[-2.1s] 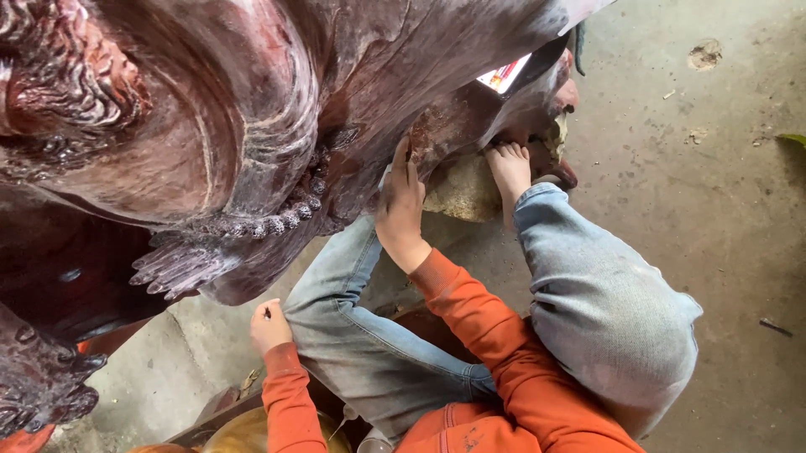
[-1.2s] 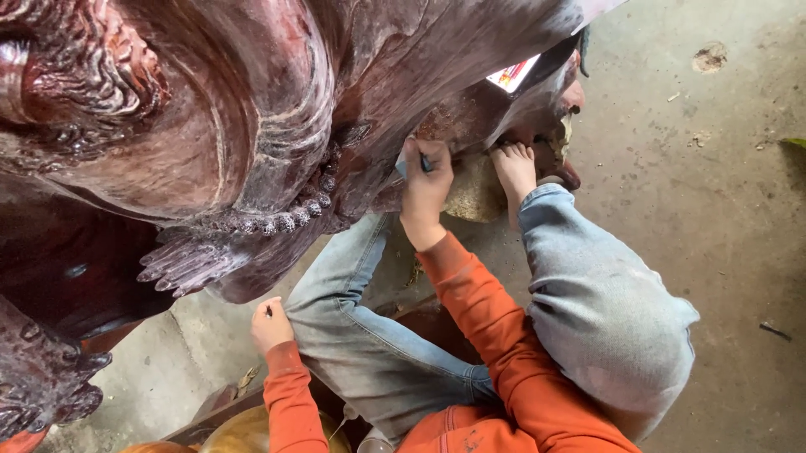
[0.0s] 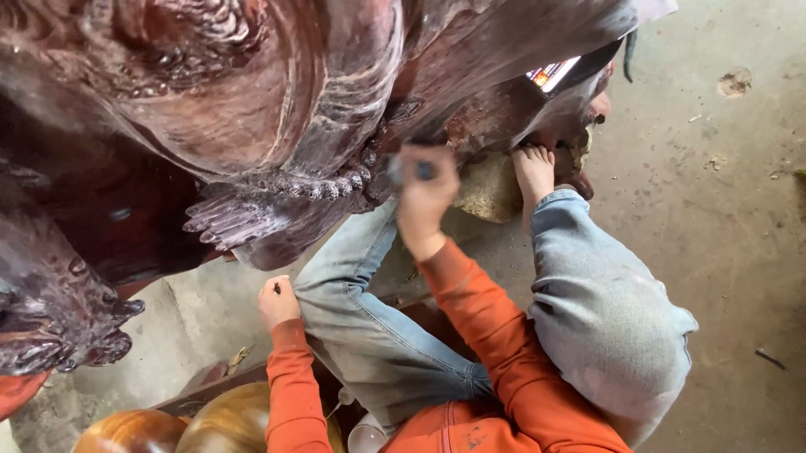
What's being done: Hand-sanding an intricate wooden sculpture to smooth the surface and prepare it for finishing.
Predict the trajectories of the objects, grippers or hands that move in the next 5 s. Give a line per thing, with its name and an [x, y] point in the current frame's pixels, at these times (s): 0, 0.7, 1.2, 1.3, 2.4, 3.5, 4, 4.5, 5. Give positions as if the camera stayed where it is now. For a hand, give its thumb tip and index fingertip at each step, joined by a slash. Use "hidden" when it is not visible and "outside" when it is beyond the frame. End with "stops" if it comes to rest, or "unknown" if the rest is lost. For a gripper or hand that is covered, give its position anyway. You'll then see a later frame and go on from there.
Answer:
folded light blue sandpaper: [413, 169] [396, 186] [396, 182] [389, 189] [389, 192] [371, 216] [375, 208] [366, 230] [421, 173]
right hand: [402, 148]/[401, 150] [385, 165]/[379, 170] [387, 166]/[381, 172] [378, 175]/[373, 179] [376, 180]/[383, 183] [361, 193]/[352, 200] [358, 191]/[352, 200] [350, 212]/[345, 220] [403, 156]/[403, 163]

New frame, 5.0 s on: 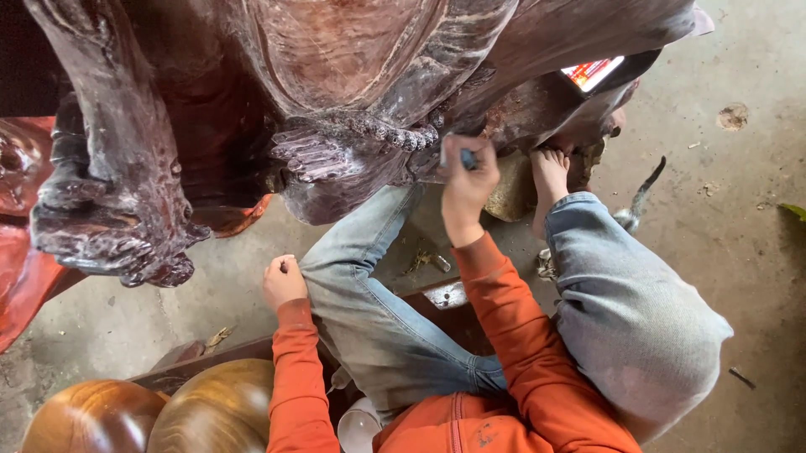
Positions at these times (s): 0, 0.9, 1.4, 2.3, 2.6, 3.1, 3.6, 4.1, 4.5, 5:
folded light blue sandpaper: [465, 159] [447, 175] [499, 118] [486, 126] [480, 133] [529, 99] [524, 96] [499, 153] [479, 197] [507, 148]
small dark sandpaper strip: [283, 267] [283, 268] [276, 270] [276, 270] [276, 270] [283, 270] [282, 267] [303, 228] [291, 215] [349, 232]
left hand: [289, 259]/[291, 258] [289, 263]/[291, 261] [282, 260]/[284, 259] [283, 262]/[285, 261] [284, 260]/[286, 260] [289, 262]/[293, 260] [289, 258]/[291, 258] [306, 222]/[284, 206] [307, 215]/[306, 192] [357, 230]/[354, 210]
right hand: [449, 141]/[449, 147] [434, 155]/[436, 162] [501, 98]/[502, 107] [485, 105]/[487, 111] [480, 106]/[482, 112] [537, 79]/[542, 87] [526, 78]/[529, 86] [522, 127]/[516, 140] [486, 160]/[491, 164] [502, 112]/[507, 98]

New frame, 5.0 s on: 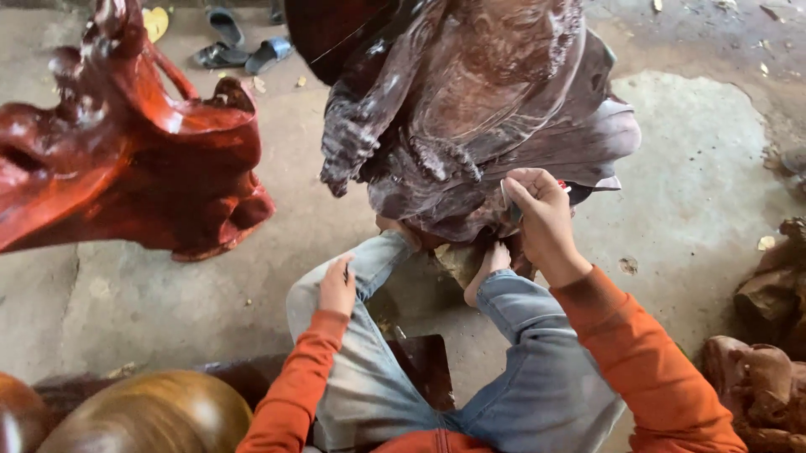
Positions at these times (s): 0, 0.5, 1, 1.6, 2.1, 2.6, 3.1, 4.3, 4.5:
folded light blue sandpaper: [509, 201] [433, 283] [393, 281] [385, 239] [389, 239] stops
small dark sandpaper strip: [346, 273] [375, 278] [421, 286] [452, 215] [475, 162] [480, 151] [476, 158] [480, 166] [474, 155]
left hand: [354, 272]/[355, 255] [428, 291]/[448, 289] [393, 276]/[403, 285] [378, 235]/[391, 244] stops
right hand: [510, 181]/[512, 175] [444, 281]/[433, 269] [429, 294]/[424, 296] [479, 195]/[480, 200] [478, 159]/[475, 164] [480, 156]/[478, 162] [477, 161]/[476, 162] [482, 170]/[482, 172] [478, 155]/[472, 156]

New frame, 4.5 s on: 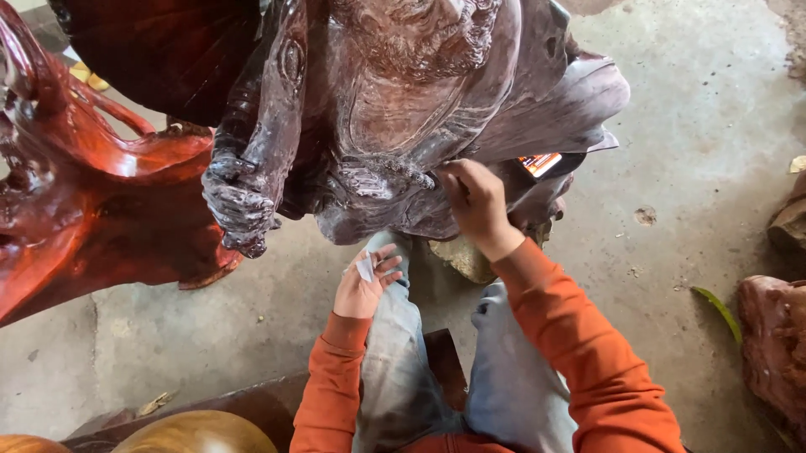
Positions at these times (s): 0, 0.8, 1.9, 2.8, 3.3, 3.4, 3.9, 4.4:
small dark sandpaper strip: [440, 171] [474, 157] [438, 176] [451, 175] [442, 172] [442, 174] [435, 175] [434, 179]
right hand: [444, 171]/[437, 172] [476, 158]/[474, 167] [446, 181]/[442, 184] [456, 177]/[456, 173] [448, 176]/[444, 171] [448, 180]/[443, 175] [443, 178]/[435, 184] [441, 179]/[434, 184]

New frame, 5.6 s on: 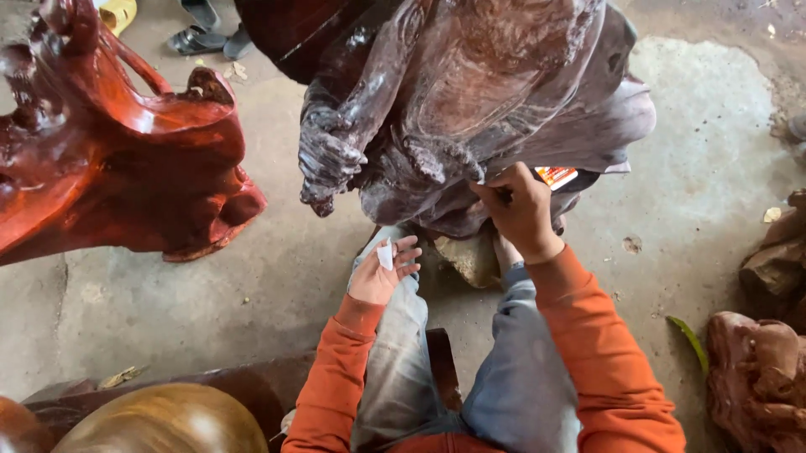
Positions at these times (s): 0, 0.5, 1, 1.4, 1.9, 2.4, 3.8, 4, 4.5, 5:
small dark sandpaper strip: [476, 182] [480, 186] [483, 168] [480, 172] [478, 168] [476, 164] hidden [478, 161] hidden hidden
right hand: [475, 185]/[492, 185] [480, 187]/[493, 186] [490, 167]/[493, 182] [487, 173]/[490, 184] [490, 141]/[493, 156] [482, 161]/[477, 161] [512, 140]/[518, 158] [478, 158]/[491, 169] [485, 152]/[502, 163] [512, 142]/[520, 157]

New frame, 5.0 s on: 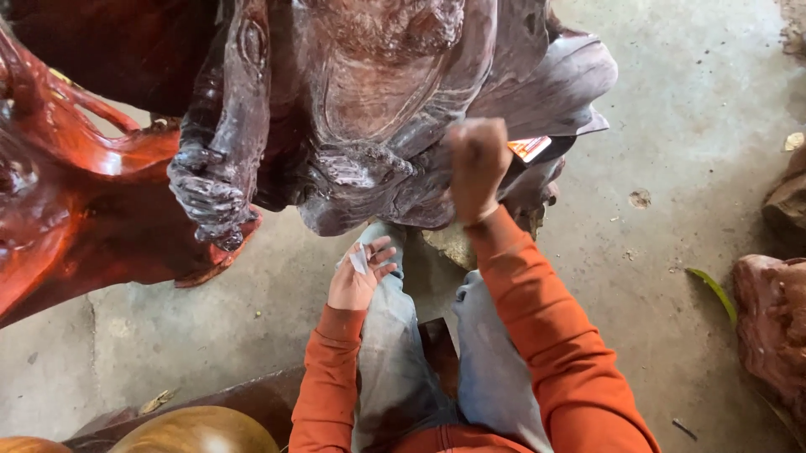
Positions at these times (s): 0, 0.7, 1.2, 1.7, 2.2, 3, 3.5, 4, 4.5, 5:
folded light blue sandpaper: [359, 260] [363, 269] [354, 269] [368, 264] [481, 140] [448, 168] [451, 149] [481, 142] [450, 161] [426, 190]
small dark sandpaper strip: hidden [387, 216] [370, 268] [353, 273] [346, 266] [337, 257] [340, 261] stops
left hand: [350, 246]/[362, 259] [355, 258]/[365, 267] [346, 268]/[356, 272] [355, 262]/[363, 265] [333, 231]/[345, 233] [327, 236]/[339, 240] [329, 233]/[341, 237] [328, 236]/[337, 230] [329, 233]/[337, 228] [333, 235]/[343, 232]
right hand: [448, 126]/[459, 140] [390, 213]/[409, 222] [370, 285]/[376, 263] [370, 260]/[371, 257] [455, 131]/[464, 133] [433, 132]/[441, 151] [417, 130]/[440, 141] [448, 122]/[459, 142] [426, 144]/[442, 164] [409, 181]/[416, 186]

